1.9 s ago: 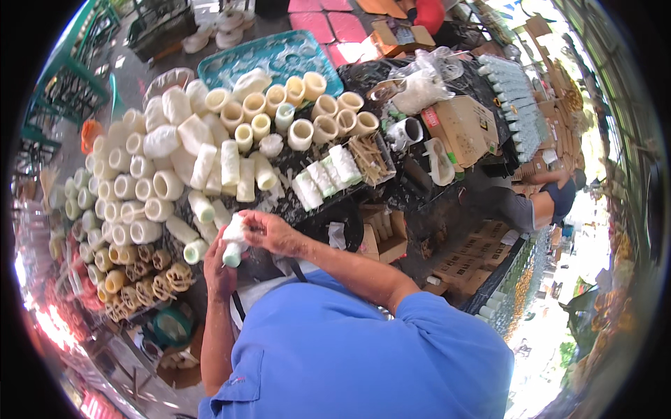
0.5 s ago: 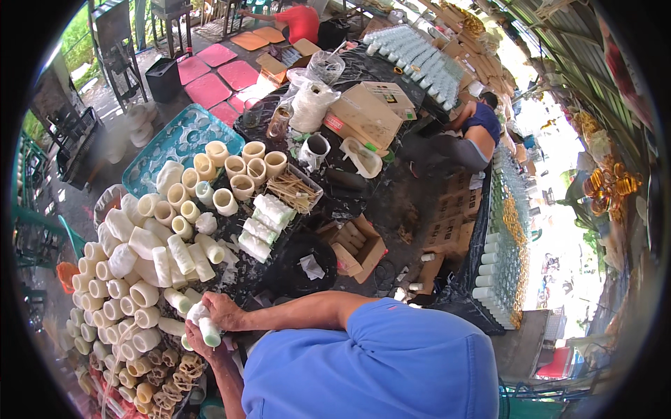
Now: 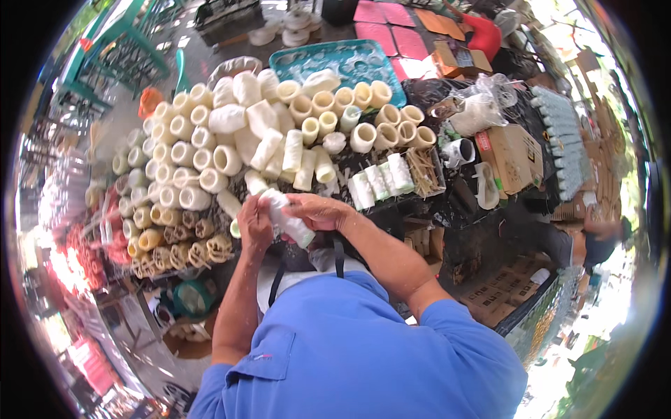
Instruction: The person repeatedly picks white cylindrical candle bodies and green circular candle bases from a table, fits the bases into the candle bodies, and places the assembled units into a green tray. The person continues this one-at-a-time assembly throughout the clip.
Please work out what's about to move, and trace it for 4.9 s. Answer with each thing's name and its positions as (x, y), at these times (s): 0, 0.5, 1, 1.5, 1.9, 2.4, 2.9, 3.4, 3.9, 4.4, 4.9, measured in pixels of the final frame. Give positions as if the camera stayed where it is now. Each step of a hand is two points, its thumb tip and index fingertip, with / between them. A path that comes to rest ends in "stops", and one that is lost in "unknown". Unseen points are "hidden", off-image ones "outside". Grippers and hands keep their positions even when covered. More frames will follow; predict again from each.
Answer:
white flexible candle mold: (273, 203) (241, 206) (278, 217) (294, 219) (285, 200) (274, 198) (252, 166) (257, 158) (268, 149) stops
white candle with green base: (297, 229) (381, 193) (385, 174) (386, 181) stops
white flexible candle mold: (255, 182) (255, 182) (255, 182) (255, 182) (255, 182) (255, 182) (255, 182) (255, 182) (257, 185) (270, 196) (303, 217)
white candle with green base: (262, 195) (262, 195) (262, 195) (262, 195) (262, 195) (262, 195) (262, 195) (262, 195) (262, 193) (273, 198) (303, 216)
left hand: (261, 199)/(264, 201) (222, 202)/(234, 204) (266, 218)/(271, 205) (289, 223)/(291, 210) (285, 216)/(275, 209) (267, 209)/(266, 203) (251, 181)/(245, 174) (247, 173)/(244, 166) (268, 202)/(255, 178) (269, 208)/(265, 192) (298, 225)/(296, 212)
right hand: (280, 211)/(268, 208) (372, 197)/(379, 169) (374, 185)/(384, 169) (296, 223)/(294, 209) (286, 201)/(290, 187) (280, 211)/(280, 200) (262, 183)/(258, 171) (261, 164)/(264, 157) (269, 142)/(271, 145) (285, 209)/(284, 196) (311, 220)/(305, 213)

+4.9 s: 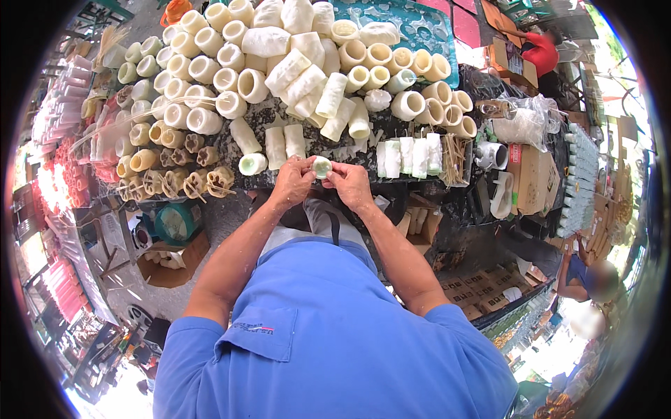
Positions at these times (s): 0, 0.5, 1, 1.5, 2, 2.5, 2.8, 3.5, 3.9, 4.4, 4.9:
white flexible candle mold: (321, 168) (319, 164) (318, 161) (317, 165) (320, 165) (318, 151) (309, 154) (312, 145) (308, 136) (284, 132) (284, 154)
white candle with green base: (322, 168) (320, 164) (318, 162) (318, 166) (321, 165) (319, 177) (308, 185) (317, 169) (309, 164) (305, 165) (436, 147)
left hand: (313, 174)/(314, 160) (309, 173)/(310, 156) (309, 164)/(311, 156) (303, 166)/(301, 172) (306, 164)/(311, 160) (304, 148)/(313, 142) (285, 136)/(301, 144) (292, 148)/(306, 139) (284, 124)/(301, 130) (263, 111)/(271, 116) (264, 130)/(275, 133)
right hand: (328, 173)/(323, 164) (329, 170)/(323, 160) (326, 160)/(324, 161) (330, 161)/(327, 162) (334, 168)/(327, 166) (327, 160)/(323, 141) (329, 139)/(319, 146) (327, 141)/(323, 138) (326, 130)/(311, 131) (300, 188)/(283, 151) (426, 152)/(449, 138)

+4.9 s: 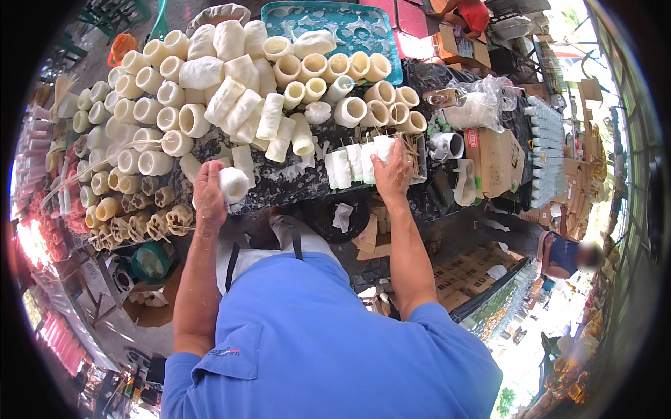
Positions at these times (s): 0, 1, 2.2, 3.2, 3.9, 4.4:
white flexible candle mold: (233, 184) (278, 198) (252, 154) (217, 154) (232, 146) (276, 93)
white candle with green base: (384, 150) (352, 162) stops
left hand: (211, 163)/(222, 164) (275, 200)/(274, 180) (246, 162)/(245, 148) (210, 170)/(208, 154) (219, 155)/(213, 149) (218, 204)/(206, 194)
right hand: (376, 155)/(398, 137) (345, 172)/(357, 162) (256, 157)/(253, 145) (217, 169)/(226, 154) (227, 157)/(230, 130) (265, 104)/(288, 78)

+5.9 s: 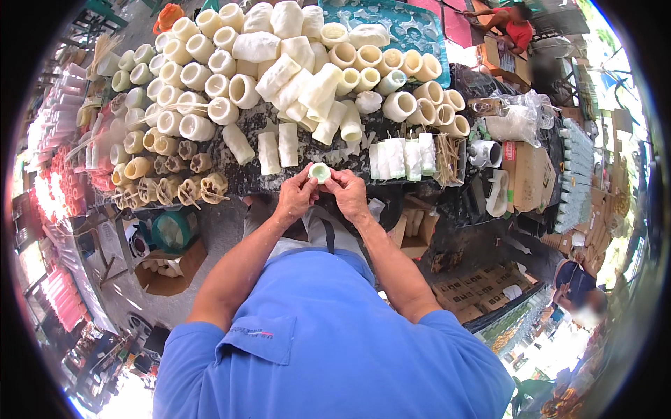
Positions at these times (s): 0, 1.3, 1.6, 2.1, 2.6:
left hand: (315, 179)/(313, 162) (303, 178)/(302, 181) (305, 175)/(305, 173) (315, 168)/(315, 167) (296, 146)/(304, 148)
right hand: (325, 179)/(325, 170) (333, 172)/(328, 174) (331, 170)/(326, 172) (332, 169)/(328, 164) (327, 149)/(318, 154)

